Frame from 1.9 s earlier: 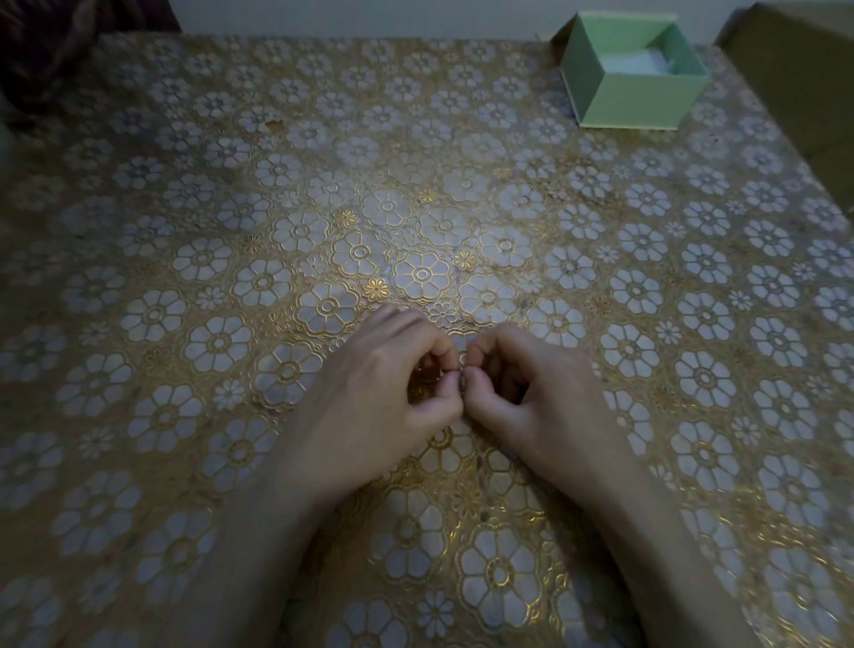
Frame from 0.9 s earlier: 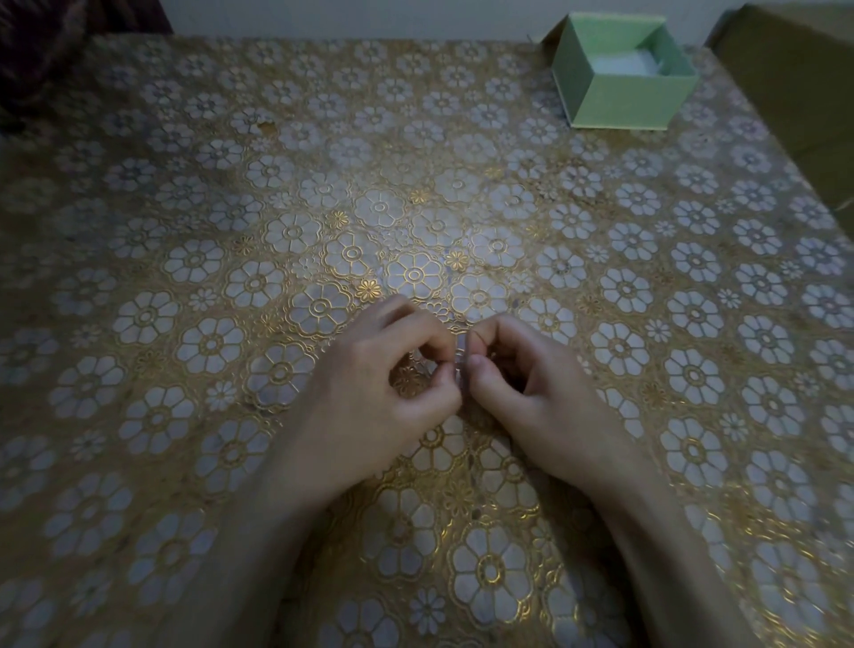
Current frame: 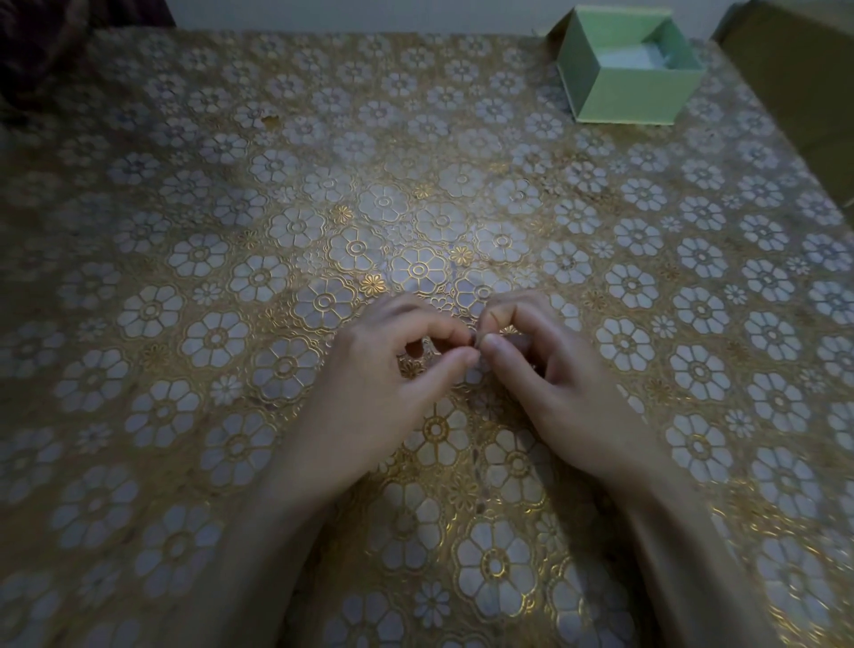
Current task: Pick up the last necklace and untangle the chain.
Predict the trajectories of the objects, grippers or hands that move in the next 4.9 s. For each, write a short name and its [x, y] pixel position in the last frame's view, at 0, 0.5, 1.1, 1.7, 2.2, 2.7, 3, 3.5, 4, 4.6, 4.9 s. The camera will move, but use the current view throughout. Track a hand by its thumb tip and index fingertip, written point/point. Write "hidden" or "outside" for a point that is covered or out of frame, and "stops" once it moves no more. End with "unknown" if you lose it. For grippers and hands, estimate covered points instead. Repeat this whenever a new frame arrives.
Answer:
thin chain necklace: [476, 342] [467, 352] [461, 358] [456, 352] [461, 362] [456, 364] [461, 365] [458, 367] [469, 356] [474, 360] [480, 361]
left hand: [480, 347]/[478, 340] [466, 357]/[461, 362] [463, 363]/[452, 362] [460, 351]/[455, 356] [457, 362]/[445, 365] [452, 361]/[447, 361] [455, 365]/[449, 361] [457, 363]/[452, 369] [462, 359]/[453, 358] [469, 358]/[465, 361] [477, 365]/[469, 369]
right hand: [471, 334]/[473, 347] [469, 349]/[461, 356] [465, 351]/[456, 360] [454, 355]/[456, 357] [464, 359]/[465, 363] [455, 370]/[459, 367] [461, 367]/[467, 372] [455, 376]/[459, 368] [464, 367]/[480, 363] [462, 370]/[468, 347] [482, 360]/[480, 339]

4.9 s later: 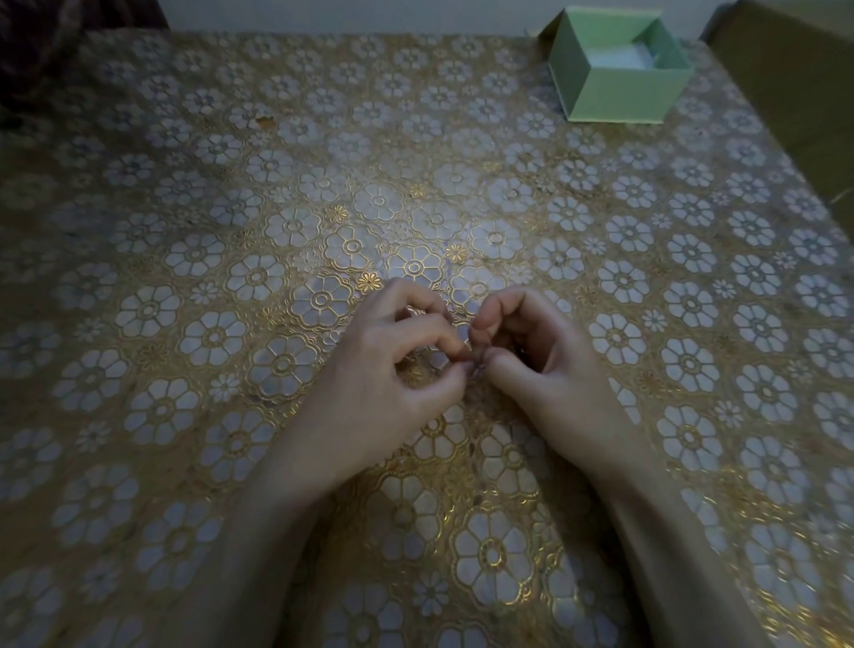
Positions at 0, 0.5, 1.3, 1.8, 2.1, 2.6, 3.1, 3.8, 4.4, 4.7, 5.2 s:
thin chain necklace: [475, 355] [459, 356] [458, 345] [470, 342] [472, 339] [471, 339] [464, 331] [479, 332] [489, 312] [472, 324] [472, 318]
left hand: [472, 360]/[464, 364] [458, 356]/[455, 359] [458, 340]/[462, 339] [468, 337]/[470, 336] [468, 339]/[474, 346] [470, 341]/[474, 343] [461, 332]/[452, 343] [472, 334]/[464, 338] [430, 310]/[418, 322] [424, 298]/[424, 303] [419, 294]/[413, 306]
right hand: [477, 355]/[475, 333] [451, 367]/[455, 344] [456, 348]/[461, 355] [471, 346]/[481, 363] [470, 332]/[478, 347] [471, 333]/[473, 346] [471, 321]/[478, 336] [490, 327]/[498, 339] [532, 314]/[545, 320] [499, 335]/[522, 336] [506, 312]/[532, 320]

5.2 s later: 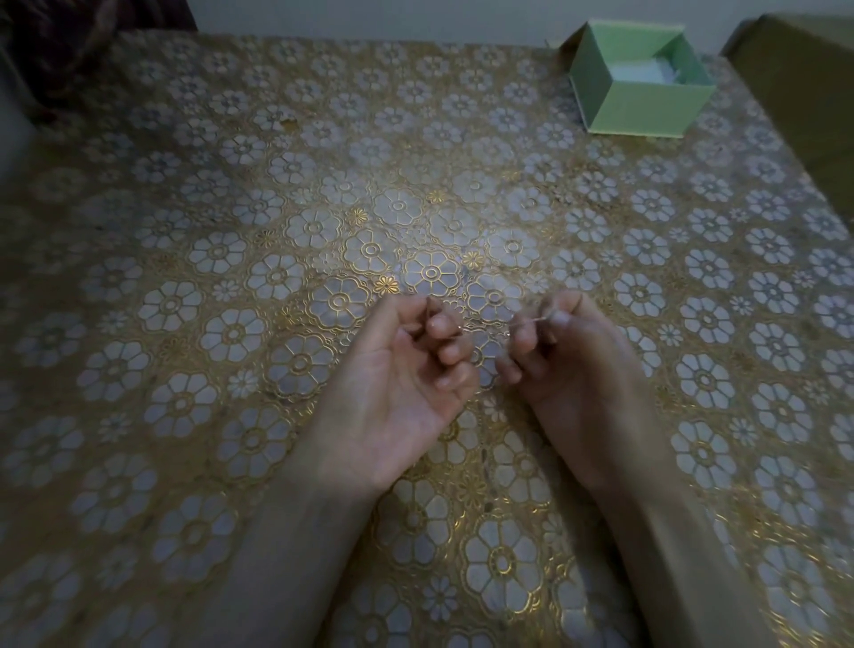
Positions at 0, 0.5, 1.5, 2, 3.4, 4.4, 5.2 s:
thin chain necklace: [491, 326] [507, 317] [534, 308] [523, 328] [524, 334] [503, 337] [528, 340]
left hand: [439, 299]/[433, 311] [432, 297]/[437, 286] [451, 325]/[462, 266] [504, 345]/[512, 337] [432, 283]/[443, 262] [501, 347]/[511, 338] [421, 294]/[430, 301]
right hand: [525, 321]/[552, 330] [593, 286]/[599, 292] [595, 296]/[577, 299] [545, 305]/[553, 316] [511, 352]/[526, 335] [504, 348]/[499, 354] [540, 345]/[549, 342]

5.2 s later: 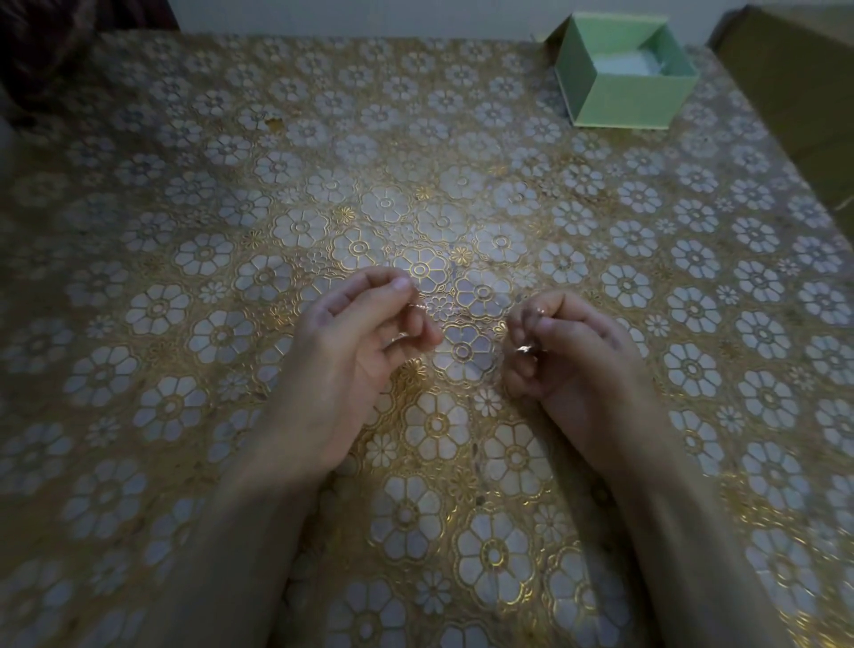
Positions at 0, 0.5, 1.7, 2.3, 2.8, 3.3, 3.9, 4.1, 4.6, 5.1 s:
thin chain necklace: [514, 334] [544, 314] [589, 290] [573, 296] [625, 357] hidden hidden hidden hidden outside
left hand: [407, 291]/[415, 297] [349, 272]/[353, 284] [389, 263]/[382, 319] [528, 344]/[560, 362] [402, 439]/[451, 443] unknown
right hand: [526, 338]/[535, 335] [591, 307]/[576, 308] [599, 285]/[604, 295] [600, 275]/[603, 305] [800, 239]/[798, 292] unknown

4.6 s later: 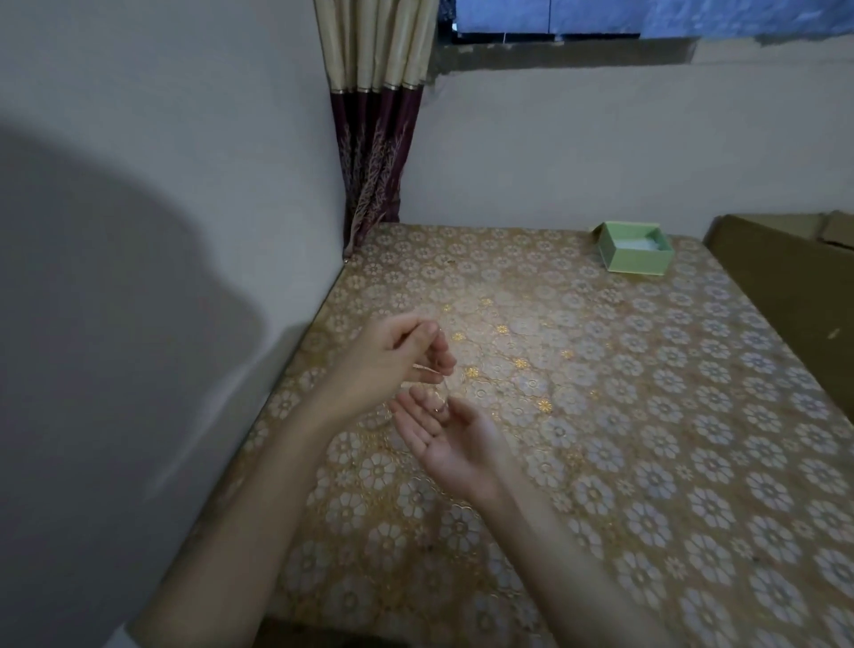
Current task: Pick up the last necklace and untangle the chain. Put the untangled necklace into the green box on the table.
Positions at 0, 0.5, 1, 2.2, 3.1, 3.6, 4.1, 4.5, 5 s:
thin chain necklace: [438, 394] [415, 439] hidden hidden hidden hidden hidden hidden hidden
thin silver necklace with pendant: [346, 401] [346, 401] [346, 401] [432, 335] [532, 385] hidden hidden hidden hidden
left hand: [433, 325]/[448, 353] [402, 363]/[401, 391] [340, 434]/[356, 418] [436, 395]/[457, 385] [530, 350]/[564, 349] [624, 318]/[627, 345] [793, 428]/[838, 475] outside outside
right hand: [437, 398]/[398, 400] [411, 406]/[387, 402] [349, 452]/[368, 447] [437, 250]/[454, 278] [544, 326]/[537, 340] [648, 299]/[656, 314] outside outside unknown

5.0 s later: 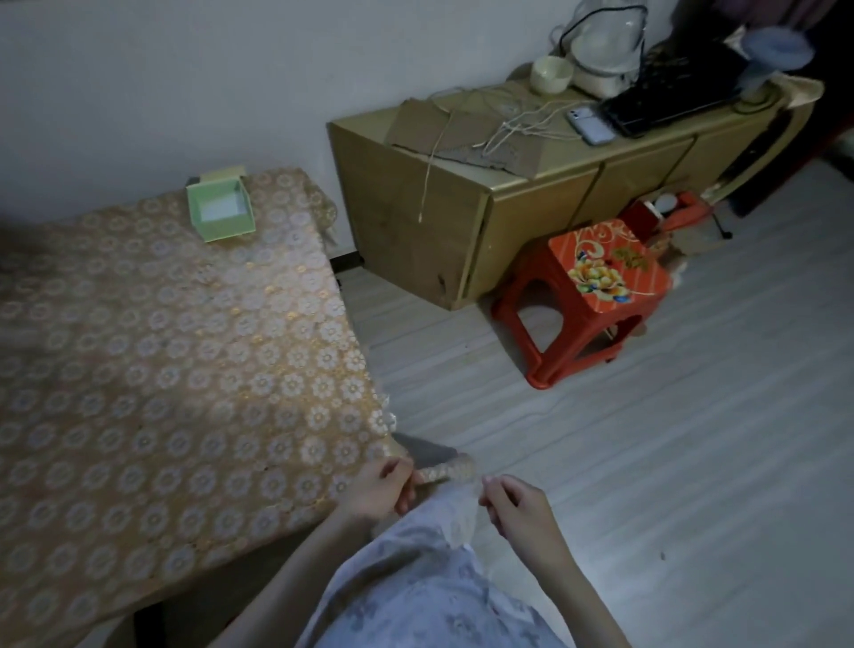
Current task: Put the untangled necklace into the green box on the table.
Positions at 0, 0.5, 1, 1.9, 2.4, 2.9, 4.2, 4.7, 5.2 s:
left hand: [403, 460]/[416, 485] [454, 342]/[469, 355] [410, 262]/[428, 268] [304, 190]/[322, 184] [218, 178]/[226, 170] [201, 196]/[203, 197] [190, 190]/[203, 199] [243, 206]/[242, 209] [341, 221]/[336, 222]
right hand: [483, 475]/[483, 510] [521, 332]/[530, 350] [473, 230]/[487, 237] [332, 147]/[346, 157] [243, 151]/[244, 161] [218, 180]/[216, 185] [217, 184]/[216, 196] [259, 158]/[258, 171] [310, 180]/[310, 177]

